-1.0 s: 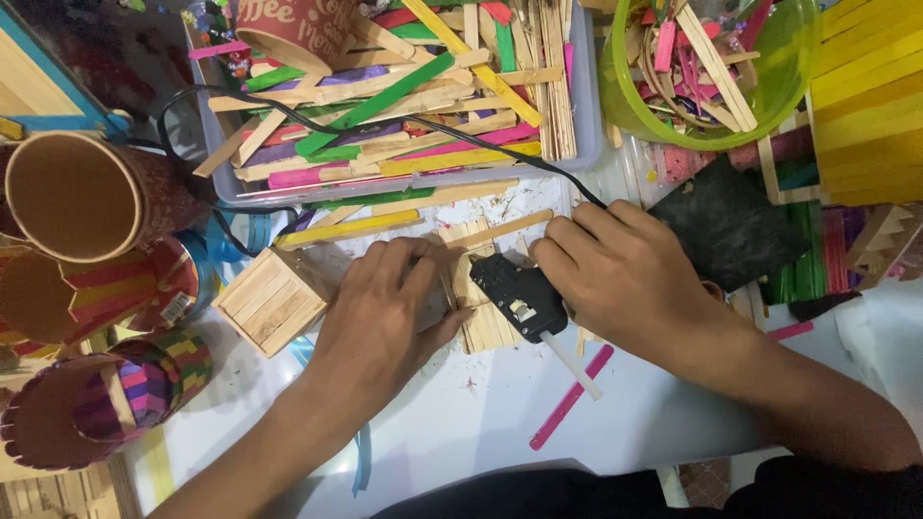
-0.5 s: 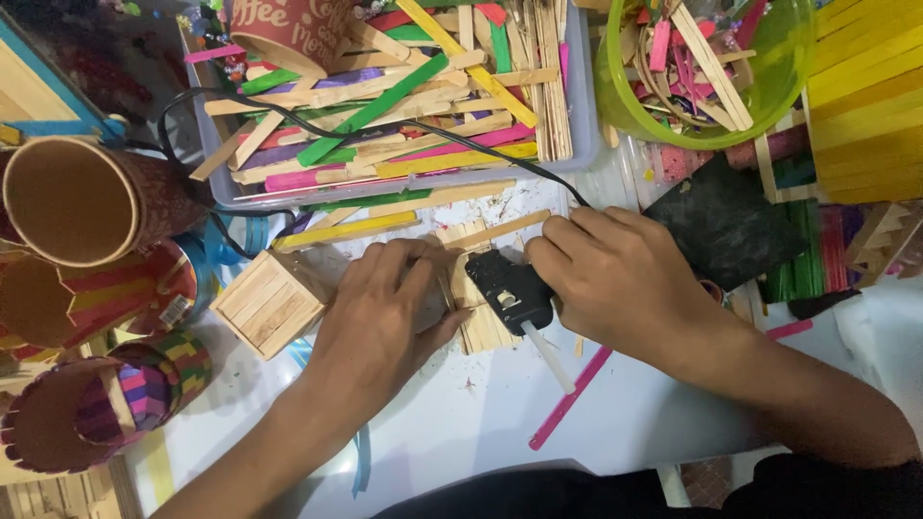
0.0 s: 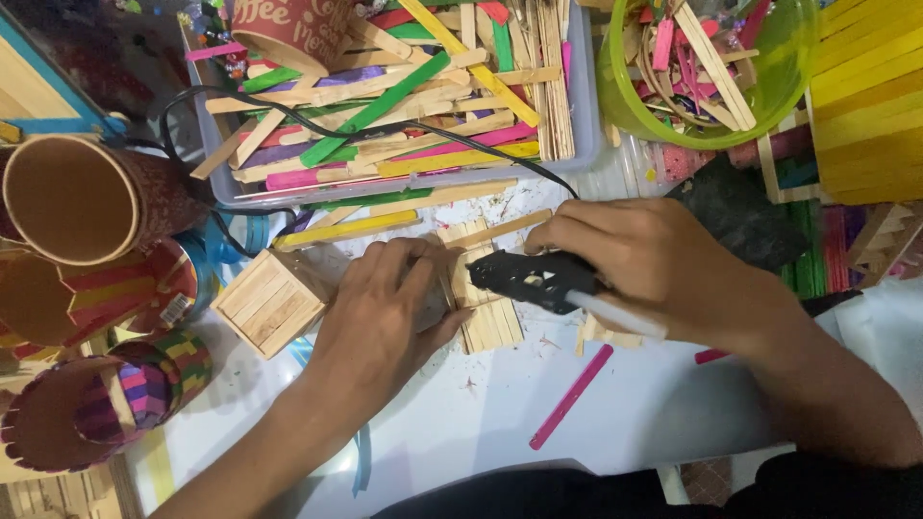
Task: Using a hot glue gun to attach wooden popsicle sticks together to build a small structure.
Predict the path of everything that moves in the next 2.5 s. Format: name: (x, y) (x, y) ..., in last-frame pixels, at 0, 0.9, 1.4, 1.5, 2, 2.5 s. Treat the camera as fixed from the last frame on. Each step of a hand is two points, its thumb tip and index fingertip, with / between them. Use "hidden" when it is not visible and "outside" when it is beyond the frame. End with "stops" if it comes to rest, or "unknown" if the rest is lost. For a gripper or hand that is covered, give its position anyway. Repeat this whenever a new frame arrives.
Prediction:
black hot glue gun: (534, 280) (517, 279) (507, 275) (499, 270) (489, 271) (489, 272)
right hand: (556, 277)/(531, 250) (555, 274)/(608, 269) (550, 276)/(524, 247) (548, 276)/(588, 249) (528, 280)/(568, 282) (523, 277)/(542, 265)

